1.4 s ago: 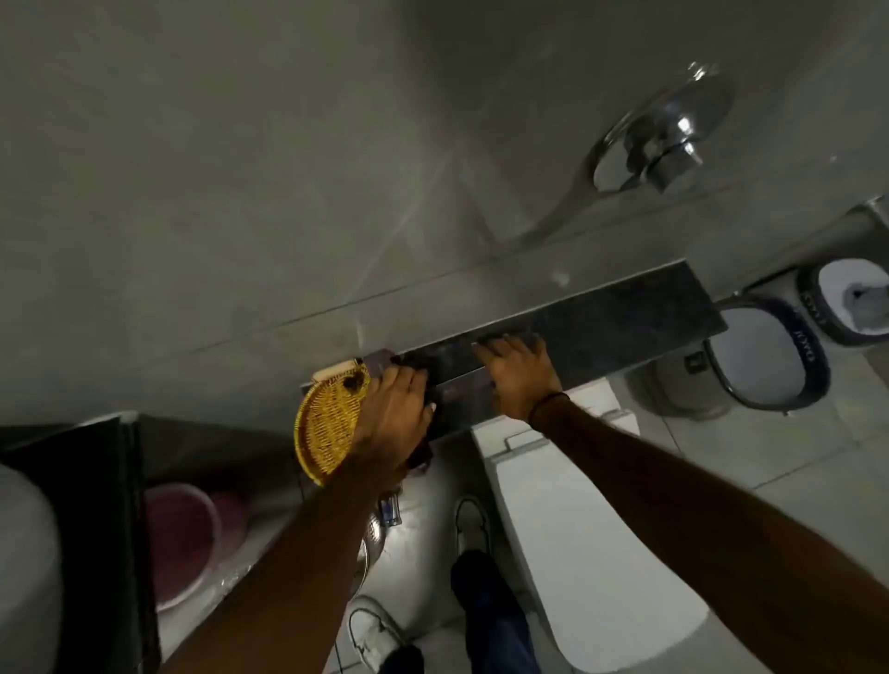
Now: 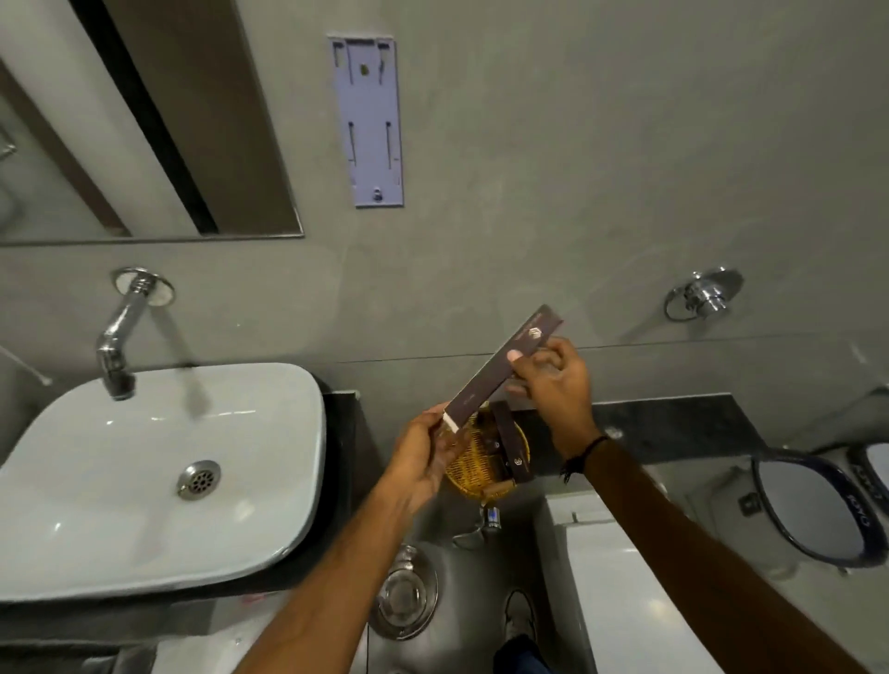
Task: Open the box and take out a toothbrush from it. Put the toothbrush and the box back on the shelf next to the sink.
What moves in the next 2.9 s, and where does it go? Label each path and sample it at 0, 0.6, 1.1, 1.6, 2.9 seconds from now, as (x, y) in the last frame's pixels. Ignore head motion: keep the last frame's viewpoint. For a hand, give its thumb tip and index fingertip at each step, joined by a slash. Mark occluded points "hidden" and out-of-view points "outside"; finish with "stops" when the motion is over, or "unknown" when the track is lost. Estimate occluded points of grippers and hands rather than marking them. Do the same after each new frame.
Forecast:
long brown rectangular box: (503, 367) (546, 303) (467, 489) (397, 580) hidden
white toothbrush: hidden (431, 379) (416, 391) (422, 408) (474, 445)
small toothpaste tube with red cap: hidden (411, 416) (390, 419) (398, 432) (456, 455)
left hand: (443, 417)/(458, 410) (392, 399)/(409, 421) (372, 396)/(374, 426) (382, 408)/(385, 433) (462, 453)/(452, 467)
right hand: (512, 359)/(524, 349) (569, 288)/(575, 287) (443, 478)/(452, 475) (434, 485)/(446, 492) (489, 464)/(488, 464)

